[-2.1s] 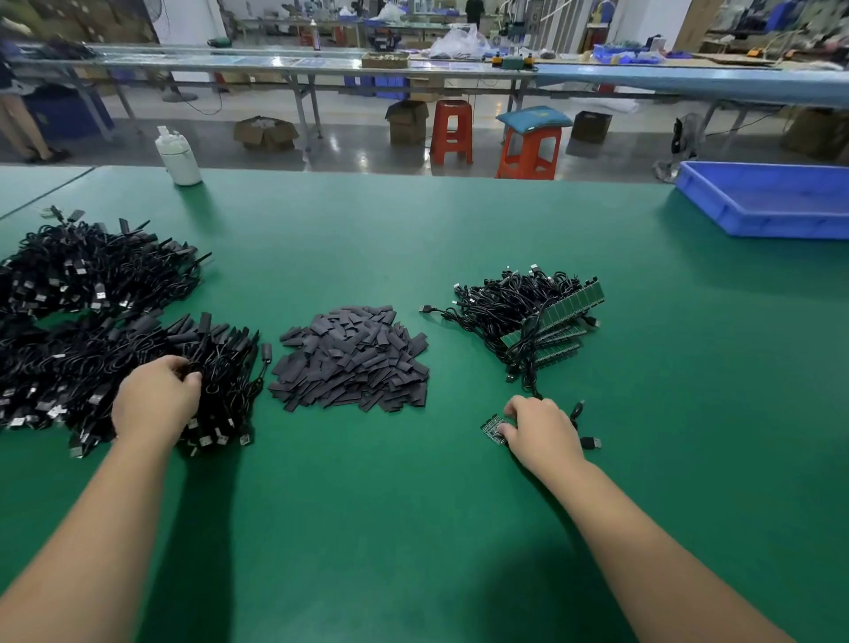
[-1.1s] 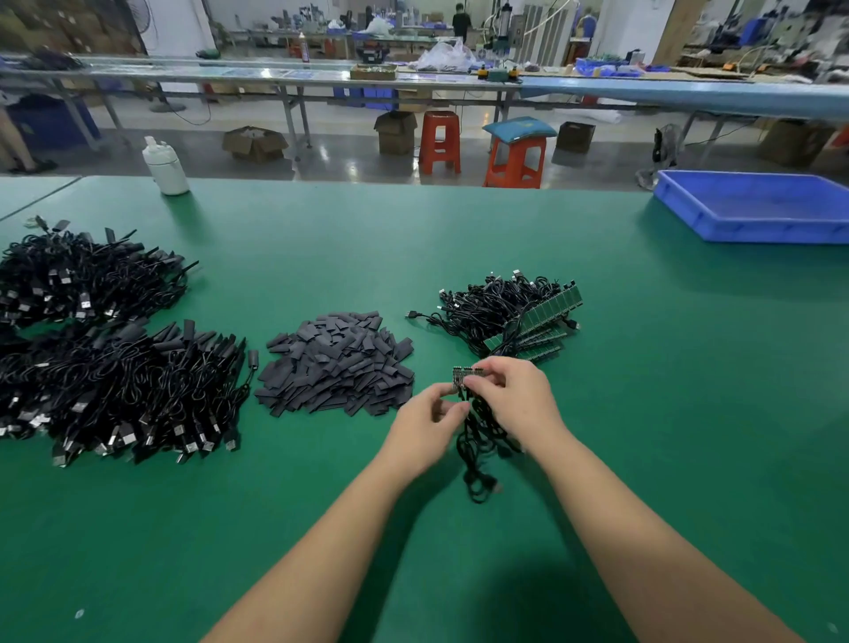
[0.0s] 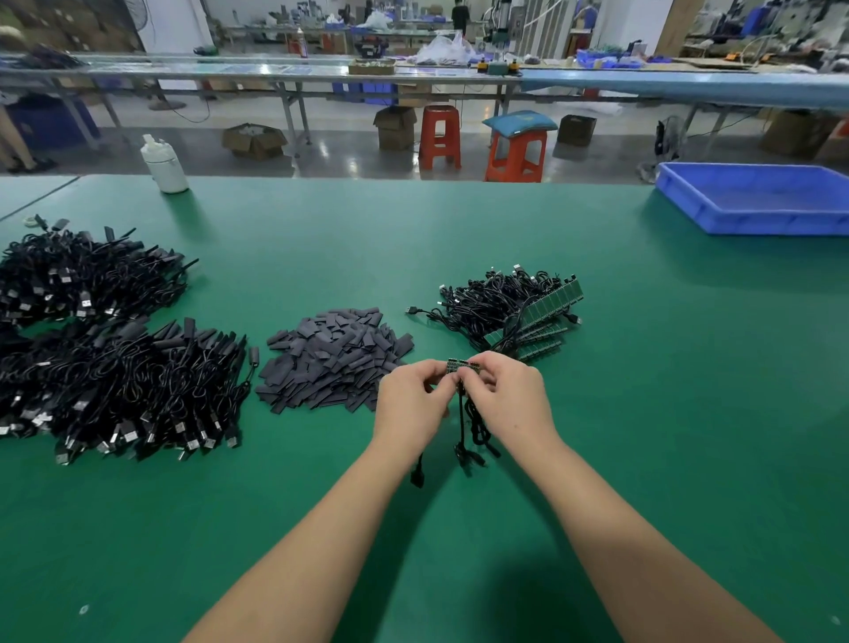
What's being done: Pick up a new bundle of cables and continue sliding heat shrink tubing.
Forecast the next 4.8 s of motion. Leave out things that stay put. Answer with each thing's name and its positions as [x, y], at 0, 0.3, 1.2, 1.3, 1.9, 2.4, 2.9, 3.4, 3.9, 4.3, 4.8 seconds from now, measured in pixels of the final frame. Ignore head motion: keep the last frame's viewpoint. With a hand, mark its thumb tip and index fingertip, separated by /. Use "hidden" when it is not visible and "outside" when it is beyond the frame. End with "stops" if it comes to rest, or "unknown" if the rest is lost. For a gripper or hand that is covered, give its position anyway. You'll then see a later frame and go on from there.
black USB cable with small circuit board: [422, 444] [436, 444] [425, 470] [431, 467] [466, 475] stops
black USB cable with small circuit board: [467, 435] [462, 436] [518, 439] stops
black USB cable with small circuit board: [480, 427] [472, 433] [518, 400] stops
dark gray heat shrink sleeve: hidden hidden hidden hidden hidden [321, 381] [387, 422] [393, 422] [409, 432] [393, 432] [394, 428]
left hand: [457, 369]/[464, 376] [453, 373]/[457, 380] [445, 400]/[434, 411] [439, 391]/[429, 399] [380, 387]/[380, 399] [325, 378]/[324, 374] [380, 425]/[375, 427] [384, 428]/[383, 433] [415, 453]/[413, 451] [390, 438]/[390, 421] [391, 432]/[396, 423]
right hand: [462, 369]/[462, 374] [466, 370]/[464, 375] [462, 379]/[458, 369] [438, 372]/[429, 394] [421, 430]/[414, 433] [423, 430]/[416, 423] [424, 432]/[416, 426] [426, 430]/[419, 425] [421, 435]/[413, 433] [425, 430]/[416, 432] [423, 433]/[414, 446]

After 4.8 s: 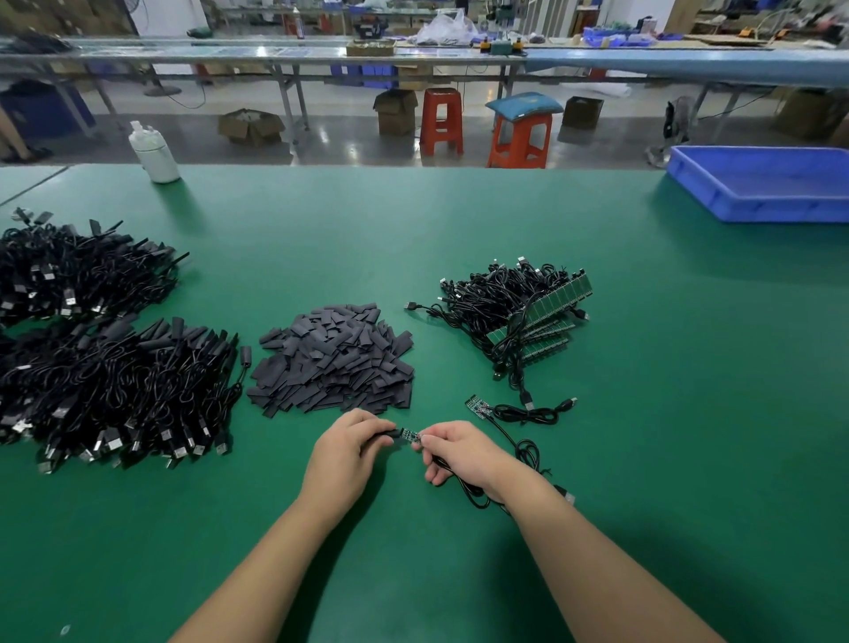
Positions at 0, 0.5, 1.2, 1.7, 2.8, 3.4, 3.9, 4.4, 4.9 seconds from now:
black USB cable with small circuit board: [471, 489] [473, 490] [473, 492] [475, 492] [464, 485] [465, 486] [435, 442] [252, 373] [190, 396]
dark gray heat shrink sleeve: [391, 434] [395, 435] [406, 441] [409, 443] [405, 440] [416, 431] [433, 376] [251, 316] [179, 352]
left hand: [389, 438]/[394, 428] [390, 439]/[399, 423] [407, 441]/[415, 436] [410, 444]/[416, 436] [407, 443]/[411, 434] [408, 433]/[420, 412] [436, 452]/[437, 436] [253, 370]/[250, 359] [186, 381]/[180, 376]
right hand: [423, 439]/[413, 452] [421, 440]/[411, 454] [420, 443]/[412, 451] [420, 443]/[409, 448] [423, 443]/[415, 447] [422, 438]/[414, 445] [432, 397]/[418, 396] [472, 422]/[472, 403] [475, 427]/[483, 420]

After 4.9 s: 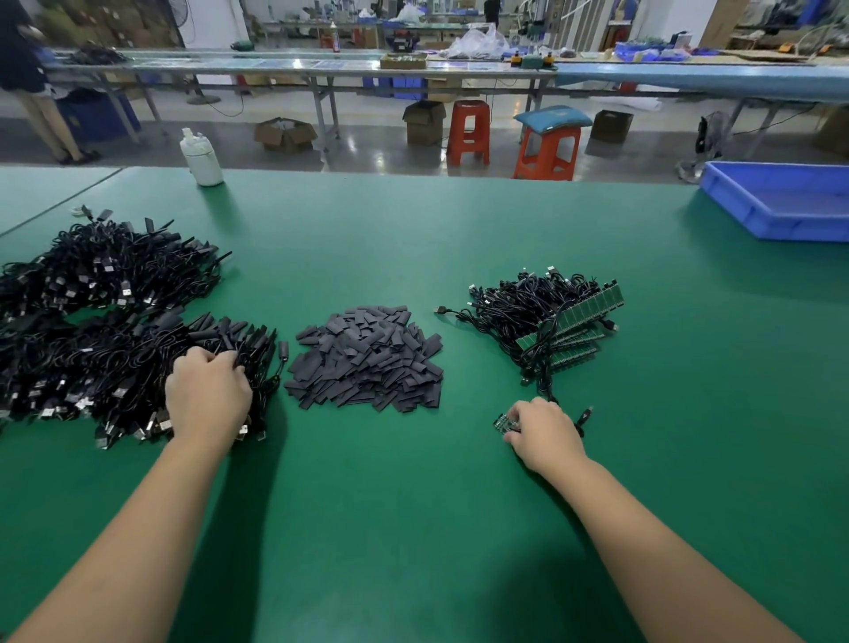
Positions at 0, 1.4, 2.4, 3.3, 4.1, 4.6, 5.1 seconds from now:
black USB cable with small circuit board: hidden [502, 460] [498, 465] [501, 503] [510, 511] stops
black USB cable with small circuit board: [564, 424] [500, 442] [532, 433] stops
dark gray heat shrink sleeve: hidden hidden hidden hidden [332, 387] [390, 423] [411, 446]
left hand: [232, 370]/[226, 365] [474, 390]/[464, 411] [455, 403]/[460, 418] [381, 397]/[384, 390] [334, 388]/[332, 383] [378, 413]/[388, 418] [418, 450]/[416, 433]
right hand: [503, 430]/[510, 423] [484, 383]/[482, 390] [534, 374]/[533, 384] [455, 433]/[455, 414] [461, 448]/[453, 431] stops

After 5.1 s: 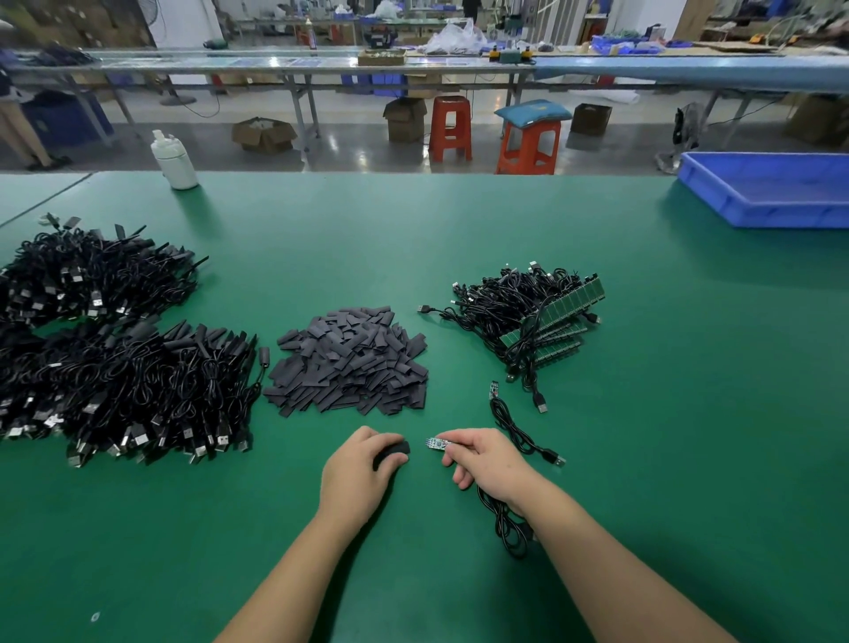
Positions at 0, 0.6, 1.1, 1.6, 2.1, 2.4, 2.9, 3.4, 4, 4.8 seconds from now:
black USB cable with small circuit board: [500, 512] [503, 514] [503, 515] [505, 515] [504, 516] [504, 516] [503, 513] [500, 510] [498, 509] [337, 400]
dark gray heat shrink sleeve: [397, 449] [417, 449] [419, 449] [423, 451] [432, 452] [440, 450] [437, 446] [444, 440] [446, 438] hidden
left hand: [405, 453]/[402, 436] [418, 450]/[424, 443] [420, 453]/[422, 440] [422, 458]/[426, 443] [433, 453]/[435, 444] [441, 451]/[451, 441] [433, 445]/[441, 440] [440, 443]/[440, 435] [439, 442]/[439, 436] [370, 392]/[367, 381]
right hand: [450, 447]/[436, 435] [450, 447]/[436, 442] [450, 447]/[435, 440] [449, 450]/[435, 447] [447, 450]/[436, 445] [447, 450]/[438, 430] [449, 447]/[432, 453] [447, 447]/[438, 450] [450, 444]/[441, 461] [471, 416]/[478, 393]

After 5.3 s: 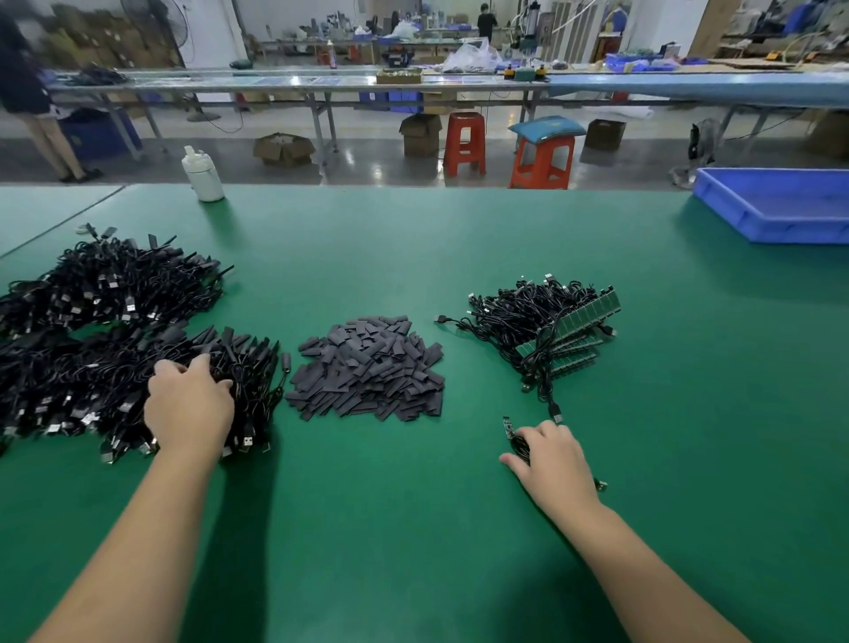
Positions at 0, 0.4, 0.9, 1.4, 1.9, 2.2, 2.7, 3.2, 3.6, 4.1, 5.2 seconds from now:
black USB cable with small circuit board: [524, 448] [524, 461] [532, 475] [530, 473] [530, 468] [530, 465] [529, 460] [532, 466] [530, 465] [528, 467] [523, 466]
dark gray heat shrink sleeve: hidden hidden [328, 385] [421, 429] [454, 446] [462, 448] [469, 456] [461, 454] [462, 458] stops
left hand: [223, 380]/[200, 363] [331, 396]/[334, 377] [332, 397]/[326, 380] [410, 428]/[410, 432] [441, 452]/[438, 452] [454, 460]/[454, 451] [473, 461]/[471, 443] [457, 457]/[460, 444] [461, 462]/[461, 443] [460, 465]/[467, 457] [468, 462]/[467, 453]
right hand: [503, 450]/[519, 428] [497, 447]/[495, 434] [487, 447]/[479, 451] [486, 462]/[482, 452] [468, 439]/[473, 456] [469, 447]/[474, 452] [474, 441]/[475, 449] [487, 444]/[478, 459] [484, 451]/[473, 460] stops

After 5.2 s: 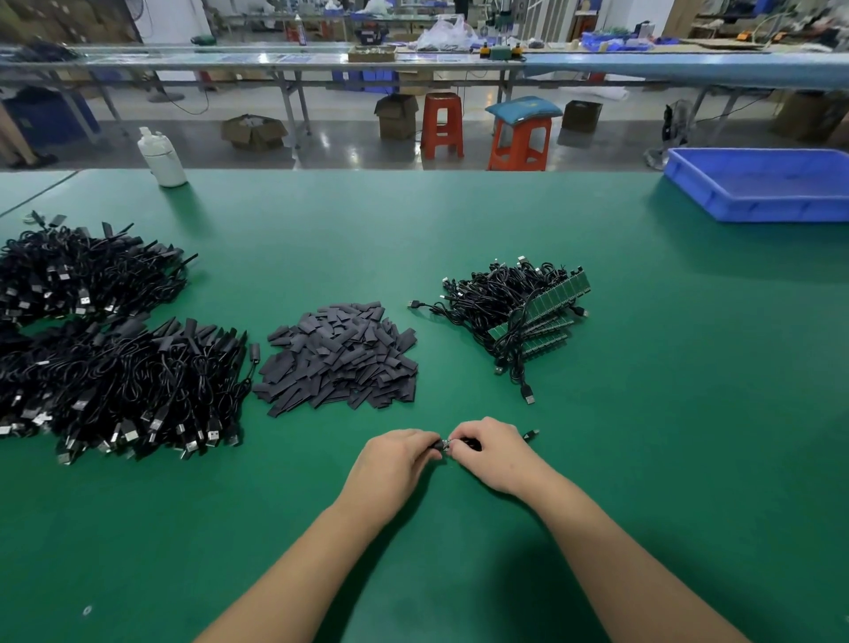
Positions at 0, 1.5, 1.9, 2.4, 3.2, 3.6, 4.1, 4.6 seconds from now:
black USB cable with small circuit board: [494, 448] [493, 453] [452, 410] [407, 403] [174, 369] hidden hidden hidden
dark gray heat shrink sleeve: [438, 445] hidden [466, 357] [410, 347] [162, 328] hidden hidden hidden
green circuit board strip with black cables: [541, 305] [541, 305] [541, 305] [541, 305] [541, 305] [541, 305] [537, 301] [532, 263]
left hand: [439, 447]/[438, 438] [421, 463]/[447, 423] [454, 439]/[455, 425] [407, 405]/[410, 406] [183, 356]/[172, 343] [388, 414]/[383, 384] [385, 416]/[372, 391] [385, 417]/[372, 393]
right hand: [451, 441]/[445, 447] [447, 440]/[454, 458] [460, 375]/[445, 383] [435, 386]/[415, 395] [470, 442]/[476, 422] [471, 439]/[474, 428] [559, 290]/[566, 295] [550, 236]/[556, 230]

